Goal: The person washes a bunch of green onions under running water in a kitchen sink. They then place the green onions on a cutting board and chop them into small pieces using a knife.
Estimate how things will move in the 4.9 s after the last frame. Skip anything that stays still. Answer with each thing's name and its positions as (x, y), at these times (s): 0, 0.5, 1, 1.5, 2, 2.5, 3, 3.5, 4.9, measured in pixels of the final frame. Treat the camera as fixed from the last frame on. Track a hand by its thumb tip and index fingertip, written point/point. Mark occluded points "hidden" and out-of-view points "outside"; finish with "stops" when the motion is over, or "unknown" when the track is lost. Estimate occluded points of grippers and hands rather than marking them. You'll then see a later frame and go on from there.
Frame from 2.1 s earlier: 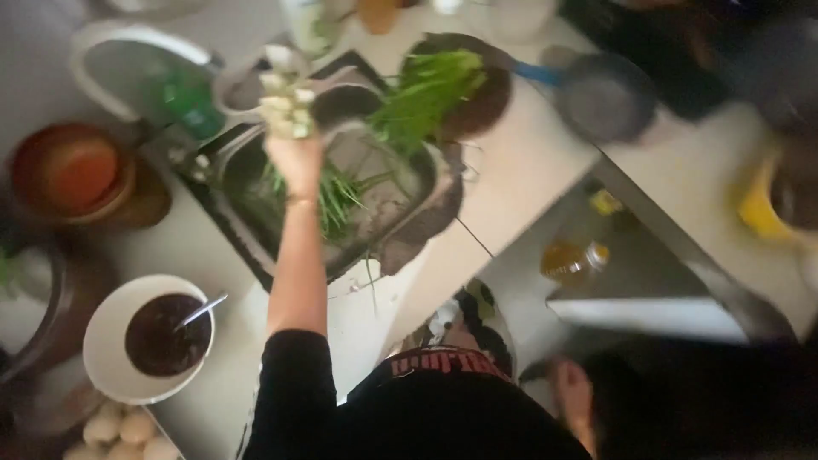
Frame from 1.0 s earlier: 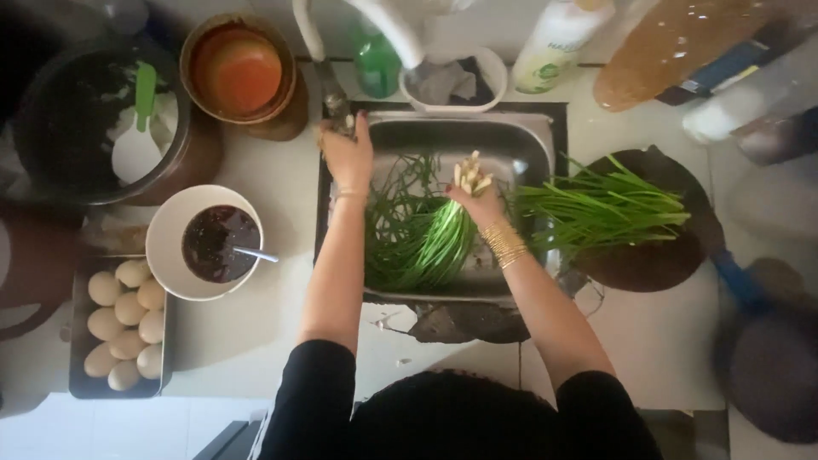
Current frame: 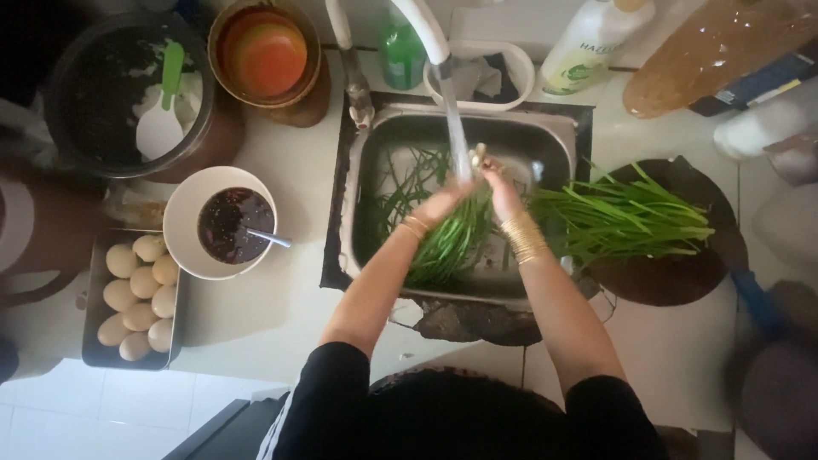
left hand: (475, 182)/(472, 166) (483, 208)/(479, 181) (494, 201)/(488, 182) (481, 188)/(474, 170) (476, 185)/(469, 169) (475, 183)/(463, 171) (475, 186)/(466, 167) (489, 212)/(497, 174) (480, 195)/(479, 155)
right hand: (477, 163)/(477, 169) (479, 172)/(479, 168) (494, 172)/(495, 170) (485, 166)/(488, 144) (477, 167)/(487, 176) (465, 171)/(474, 169) (472, 158)/(473, 160) (434, 177)/(457, 127) (470, 167)/(471, 168)

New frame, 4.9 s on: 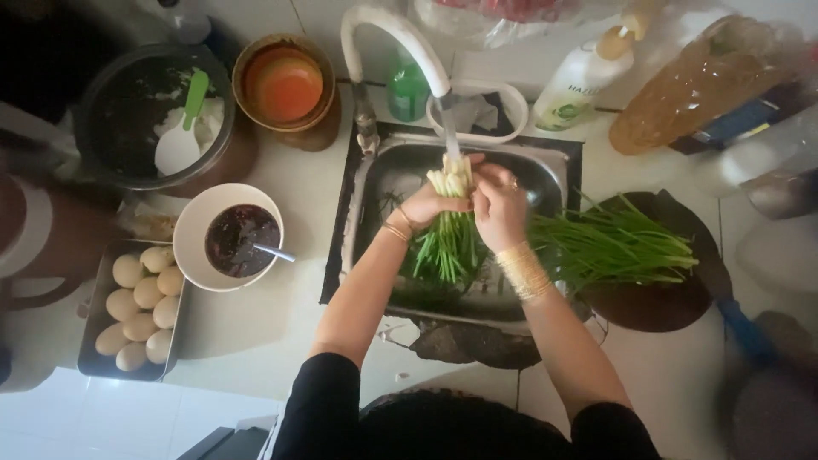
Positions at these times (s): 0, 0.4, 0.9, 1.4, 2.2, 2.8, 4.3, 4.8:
bunch of green onions with white bulbs: (451, 222) (458, 210) (444, 219) (441, 219) (440, 219) (429, 219) (426, 229) (423, 228)
left hand: (480, 208)/(480, 172) (490, 213)/(455, 153) (471, 222)/(462, 194) (474, 212)/(457, 170) (445, 197)/(451, 195) (447, 211)/(449, 203) (437, 215)/(449, 224) (431, 215)/(440, 220)
right hand: (471, 182)/(472, 184) (451, 162)/(472, 158) (439, 176)/(440, 160) (450, 163)/(470, 146) (454, 199)/(458, 177) (455, 187)/(460, 171) (463, 176)/(462, 170) (467, 172)/(468, 179)

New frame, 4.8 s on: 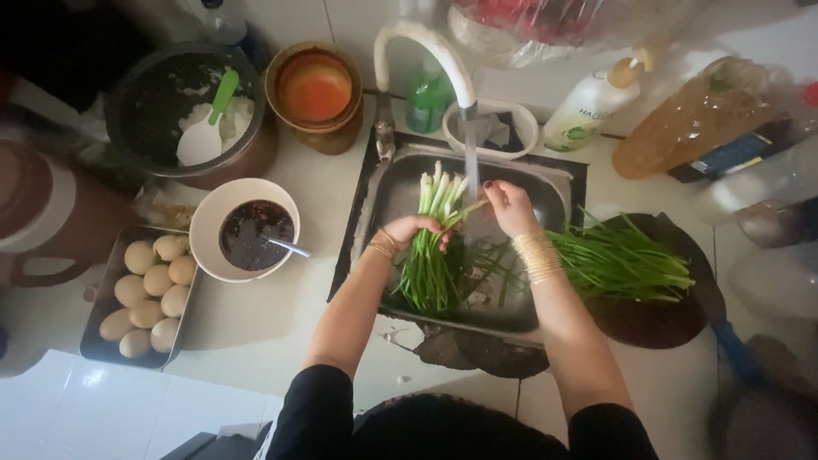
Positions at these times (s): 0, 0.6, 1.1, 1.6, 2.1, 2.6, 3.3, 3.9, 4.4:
bunch of green onions with white bulbs: (432, 238) (431, 233) (437, 240) (448, 230) (453, 228) (462, 229) (459, 229) (473, 231) (475, 220)
left hand: (440, 227)/(448, 232) (447, 219)/(447, 216) (451, 232)/(453, 227) (473, 211)/(464, 205) (478, 203)/(468, 196) (486, 220)/(491, 197) (480, 233)/(467, 213) (467, 209)/(459, 208) (420, 225)/(413, 223)
right hand: (479, 187)/(479, 194) (485, 203)/(483, 201) (506, 173)/(507, 190) (474, 199)/(474, 195) (457, 191)/(462, 187) (433, 197)/(471, 163) (438, 195)/(445, 168) (455, 174)/(470, 166) (474, 178)/(485, 160)

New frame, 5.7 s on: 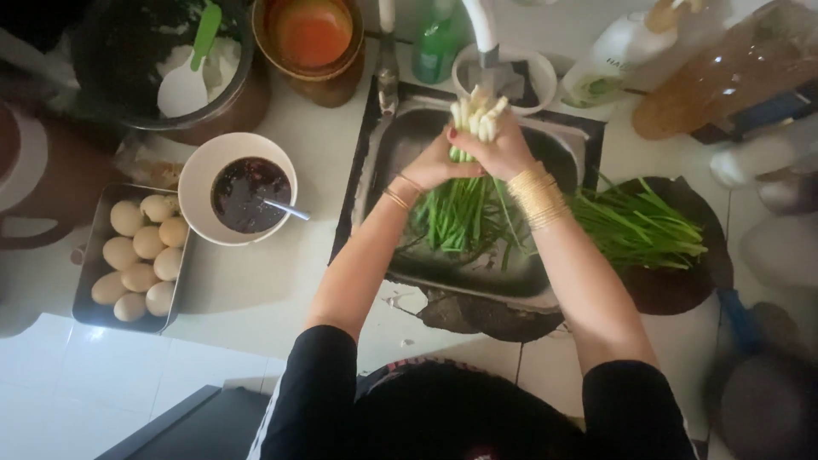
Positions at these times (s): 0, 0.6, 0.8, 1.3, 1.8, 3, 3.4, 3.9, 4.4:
bunch of green onions with white bulbs: (465, 183) (470, 191) (468, 196) (453, 200) (452, 198) (458, 200) (456, 193) (471, 175) (471, 187)
left hand: (493, 172)/(474, 115) (502, 188)/(494, 161) (497, 193)/(493, 150) (479, 197)/(485, 179) (475, 204)/(478, 181) (478, 202)/(482, 176) (487, 191)/(487, 159) (506, 160)/(498, 135) (502, 167)/(492, 142)
right hand: (447, 131)/(463, 128) (454, 151)/(462, 135) (453, 150)/(455, 134) (488, 121)/(487, 112) (477, 136)/(477, 132) (495, 130)/(496, 129) (499, 120)/(504, 142) (523, 209)/(522, 205) (585, 265)/(571, 232)

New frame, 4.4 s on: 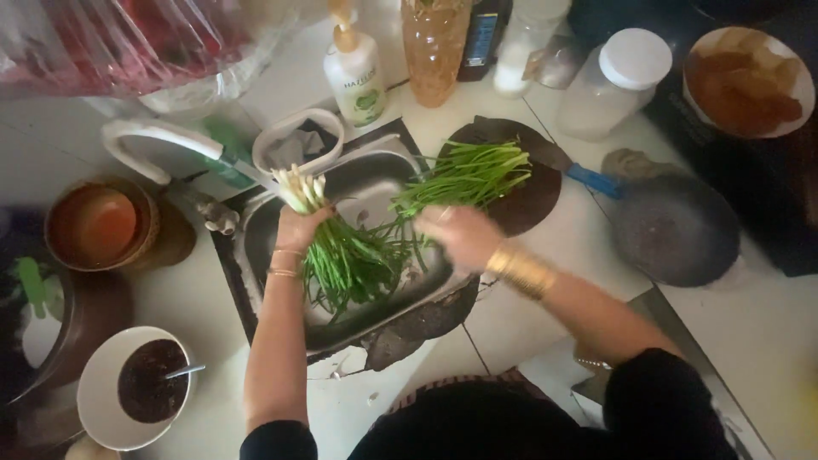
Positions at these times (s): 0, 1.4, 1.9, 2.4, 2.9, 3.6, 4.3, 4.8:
bunch of green onions with white bulbs: (330, 240) (334, 248) (336, 251) (336, 251) (328, 219) (333, 239) (332, 247) (300, 262)
bunch of cut green stalks: (467, 176) (483, 126) (490, 91) (464, 141) (251, 366) outside (214, 458) (214, 458)
knife with blue handle: (565, 166) (565, 166) (565, 166) hidden hidden hidden (534, 151) (434, 211)
left hand: (338, 210)/(321, 196) (335, 214)/(325, 209) (343, 219)/(334, 217) (333, 214)/(313, 210) (334, 218)/(317, 216) (338, 208)/(327, 196) (338, 211)/(323, 203) (286, 231)/(270, 227)
right hand: (440, 237)/(409, 223) (517, 155)/(518, 137) (520, 130)/(532, 102) (498, 161)/(500, 138) (291, 347)/(254, 308) (236, 406)/(225, 401) (569, 186)/(569, 155) (487, 215)/(450, 201)

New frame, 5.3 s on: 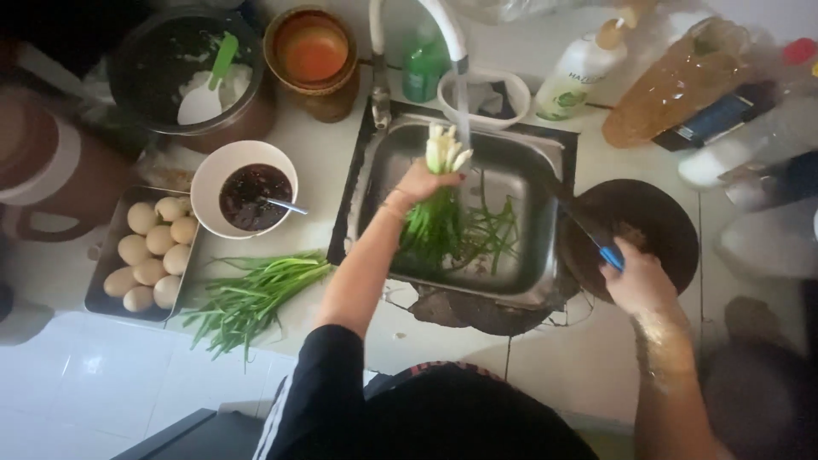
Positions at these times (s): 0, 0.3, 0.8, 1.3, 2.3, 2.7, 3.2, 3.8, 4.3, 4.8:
bunch of green onions with white bulbs: (437, 198) (454, 206) (417, 177) (425, 147) (437, 154) (446, 207) (587, 215) (585, 219) (585, 221) (598, 226)
knife with blue handle: (588, 230) (621, 274) (644, 267) (642, 285) (634, 299) (646, 330) (752, 320) (741, 321) (726, 320) (732, 304)
left hand: (459, 179)/(450, 164) (485, 185)/(486, 168) (384, 127)/(379, 135) (375, 116)/(373, 119) (401, 119)/(395, 128) (485, 192)/(478, 172) (653, 269)/(661, 233) (645, 274)/(676, 230) (662, 240)/(657, 226) (680, 232)/(666, 212)
right hand: (602, 270)/(613, 239) (619, 321)/(629, 296) (626, 331)/(638, 306) (623, 336)/(634, 317) (621, 347)/(634, 326) (639, 379)/(654, 353) (712, 370)/(736, 341) (708, 358)/(725, 319) (696, 387)/(718, 337) (700, 371)/(715, 316)

